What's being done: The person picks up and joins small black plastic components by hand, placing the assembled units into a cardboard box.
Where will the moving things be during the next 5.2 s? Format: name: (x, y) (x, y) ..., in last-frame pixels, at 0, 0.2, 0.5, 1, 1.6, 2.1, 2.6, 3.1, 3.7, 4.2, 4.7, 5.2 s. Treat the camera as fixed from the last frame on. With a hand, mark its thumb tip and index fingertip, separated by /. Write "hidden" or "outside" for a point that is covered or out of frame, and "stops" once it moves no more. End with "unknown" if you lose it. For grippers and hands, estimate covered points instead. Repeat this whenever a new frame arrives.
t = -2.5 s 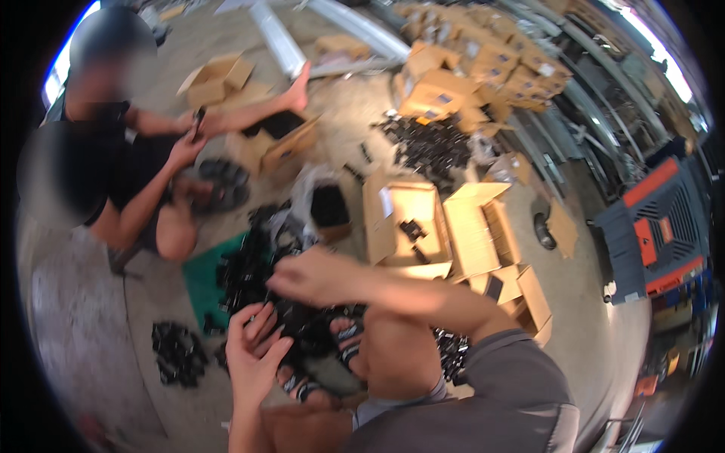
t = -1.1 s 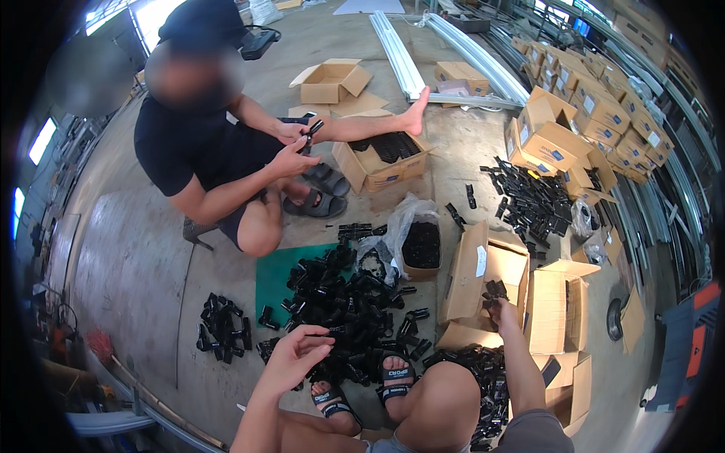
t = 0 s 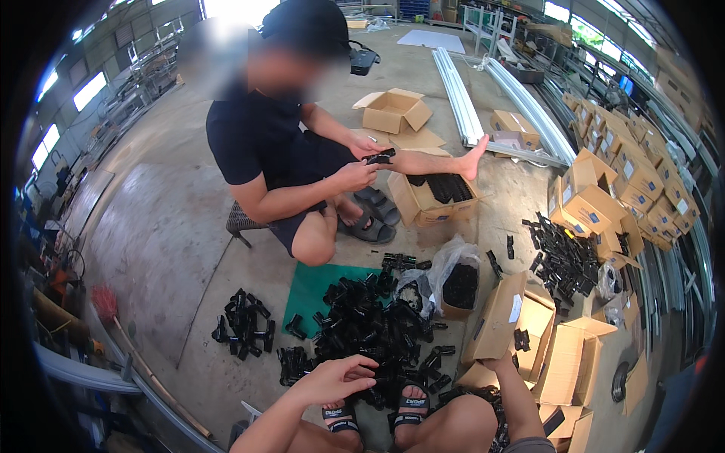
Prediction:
black plastic T-joint connector: hidden hidden hidden hidden hidden hidden (509, 356) (518, 345) (383, 364) (361, 353) (358, 360) (367, 354)
left hand: (371, 382)/(374, 366) (374, 380)/(378, 363) (373, 378)/(378, 362) (371, 379)/(376, 364) (372, 378)/(375, 363) (345, 347)/(341, 317) (311, 276)/(280, 257) (152, 235)/(127, 252) (365, 373)/(378, 346) (355, 369)/(353, 335) (358, 367)/(356, 360) (370, 364)/(367, 363)
right hand: (475, 359)/(480, 344) (480, 358)/(485, 342) (481, 356)/(488, 340) (480, 358)/(487, 345) (489, 353)/(492, 340) (486, 355)/(493, 350) (505, 352)/(510, 359) (520, 347)/(516, 356) (374, 374)/(401, 376) (377, 355)/(392, 362) (380, 348)/(374, 351) (373, 340)/(373, 340)

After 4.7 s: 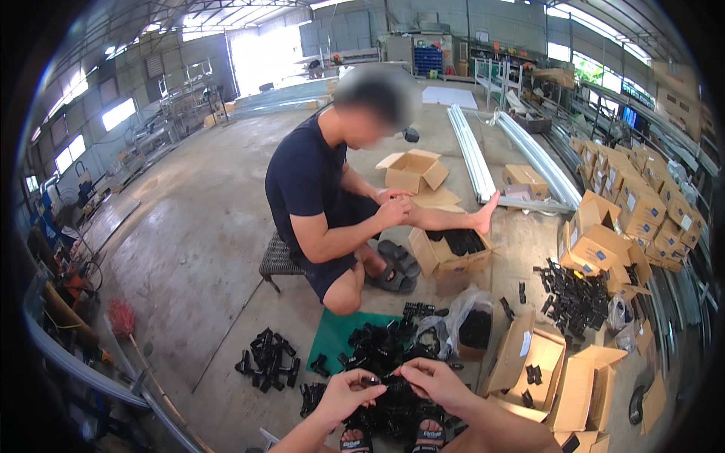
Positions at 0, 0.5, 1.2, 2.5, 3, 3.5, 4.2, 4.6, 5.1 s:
black plastic T-joint connector: (383, 381) (391, 376) (400, 371) (389, 373) (396, 375) (397, 379) (399, 379) (396, 389) (388, 394)
left hand: (382, 387)/(380, 383) (393, 384)/(390, 384) (398, 384)/(394, 362) (399, 396)/(385, 357) (407, 396)/(394, 356) (408, 402)/(395, 358) (409, 396)/(402, 363) (399, 407)/(396, 368) (390, 410)/(392, 373)
right hand: (403, 368)/(397, 373) (396, 364)/(396, 366) (411, 348)/(404, 350) (392, 373)/(392, 355) (402, 375)/(403, 357) (402, 380)/(404, 360) (403, 377)/(400, 362) (395, 372)/(394, 369) (389, 379)/(388, 378)

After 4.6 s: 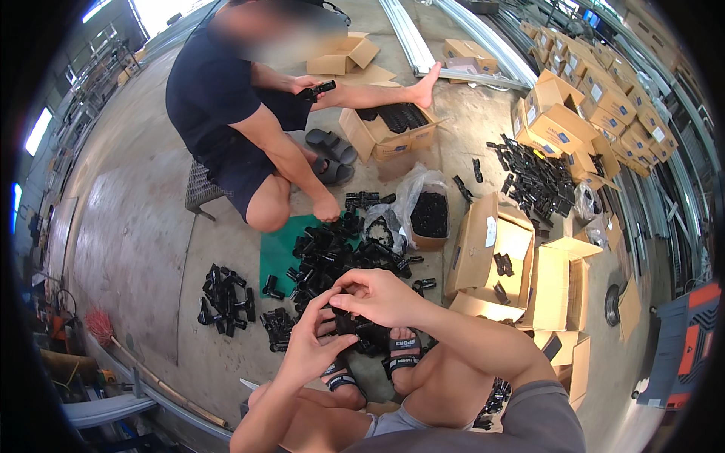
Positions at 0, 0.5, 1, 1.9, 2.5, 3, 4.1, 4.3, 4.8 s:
black plastic T-joint connector: (343, 318) (336, 325) (320, 315) (313, 303) (338, 290) (339, 312) (314, 311) (317, 305) (290, 306)
small black bolt: hidden hidden hidden hidden (345, 268) (332, 305) hidden hidden hidden
left hand: (353, 339)/(337, 290) (343, 344)/(335, 297) (331, 335)/(320, 297) (326, 314)/(313, 279) (339, 312)/(333, 269) (340, 324)/(322, 288) (324, 321)/(309, 305) (320, 318)/(307, 304) (301, 310)/(288, 299)
right hand: (335, 298)/(335, 292) (331, 307)/(332, 303) (438, 226)/(442, 223) (441, 229)/(441, 231) (359, 274)/(354, 266) (346, 314)/(337, 310) (368, 267)/(363, 264) (358, 301)/(352, 299) (395, 236)/(392, 235)

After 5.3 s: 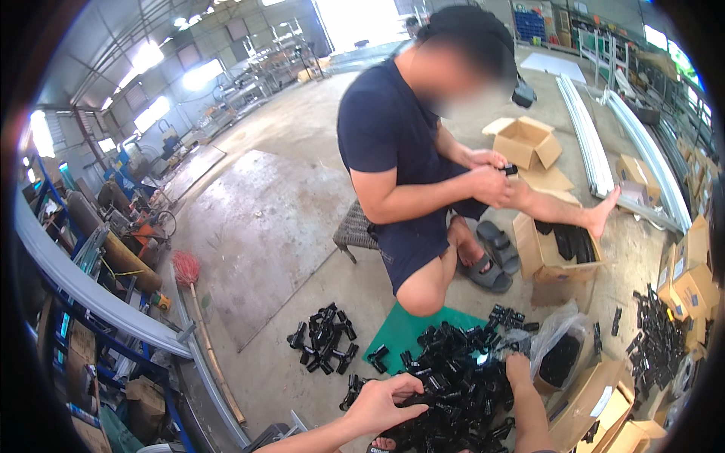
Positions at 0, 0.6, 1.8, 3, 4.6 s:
black plastic T-joint connector: (415, 400) (427, 390) (433, 446) (426, 452) (427, 451)
small metal nut: hidden (522, 339) (450, 437) (443, 449) hidden
left hand: (424, 406)/(418, 391) (440, 396)/(434, 382) outside/(421, 443) stops
right hand: (510, 360)/(510, 361) (519, 347)/(522, 345) (448, 446)/(452, 433) outside/(449, 442) (445, 452)/(451, 443)

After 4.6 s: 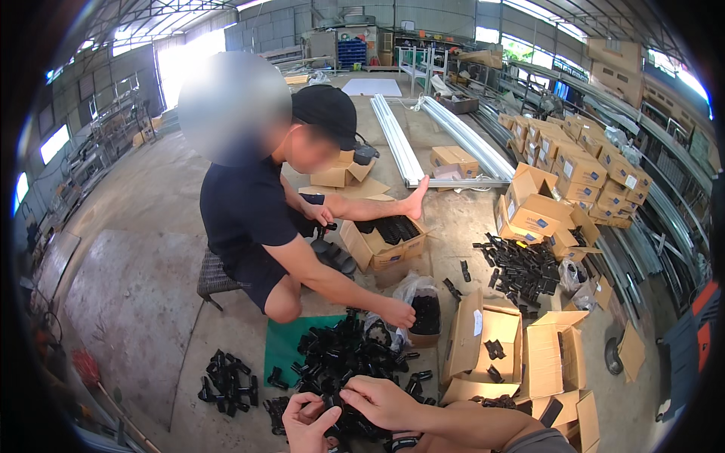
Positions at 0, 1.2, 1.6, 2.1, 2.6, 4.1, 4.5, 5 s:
black plastic T-joint connector: (332, 402) (334, 402) (346, 404) (359, 408) (374, 398) (493, 417) hidden hidden
left hand: (338, 411)/(319, 398) (340, 410)/(320, 397) (349, 415)/(334, 402) (370, 419)/(341, 382) (381, 415)/(359, 379) (337, 414)/(317, 385) (256, 401)/(265, 405) (255, 431)/(256, 428)
right hand: (344, 396)/(346, 390) (345, 393)/(348, 390) (346, 387)/(340, 375) (349, 392)/(345, 381) (378, 378)/(372, 358) (487, 416)/(498, 416) (492, 362)/(504, 359) (482, 358)/(500, 345)

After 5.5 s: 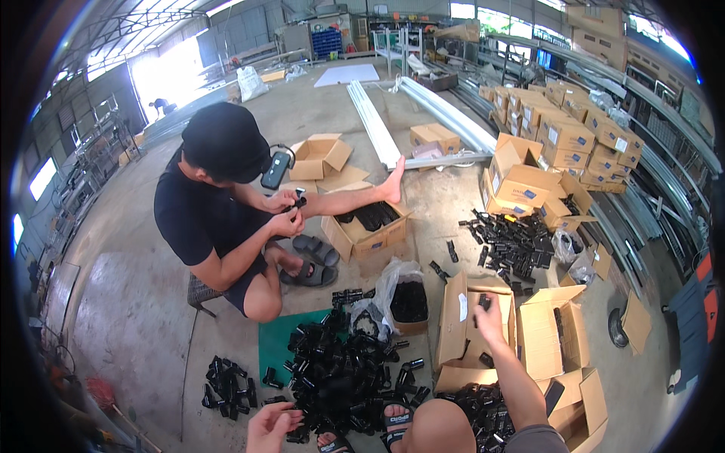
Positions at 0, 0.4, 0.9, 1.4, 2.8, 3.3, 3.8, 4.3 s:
black plastic T-joint connector: (485, 302) (308, 379) (300, 382) (304, 387) (275, 373) (283, 374) (281, 375) (271, 375)
left hand: (285, 415)/(289, 406) (298, 362)/(332, 371) (313, 379)/(318, 376) (312, 378)/(311, 361) (290, 367)/(285, 346) (296, 369)/(287, 344) (294, 368)/(286, 347) (285, 372)/(280, 361)
right hand: (477, 309)/(485, 298) (327, 381)/(314, 358) (314, 386)/(306, 363) (322, 386)/(314, 363) (310, 385)/(304, 364) (318, 378)/(313, 360) (314, 381)/(306, 361) (310, 382)/(302, 360)

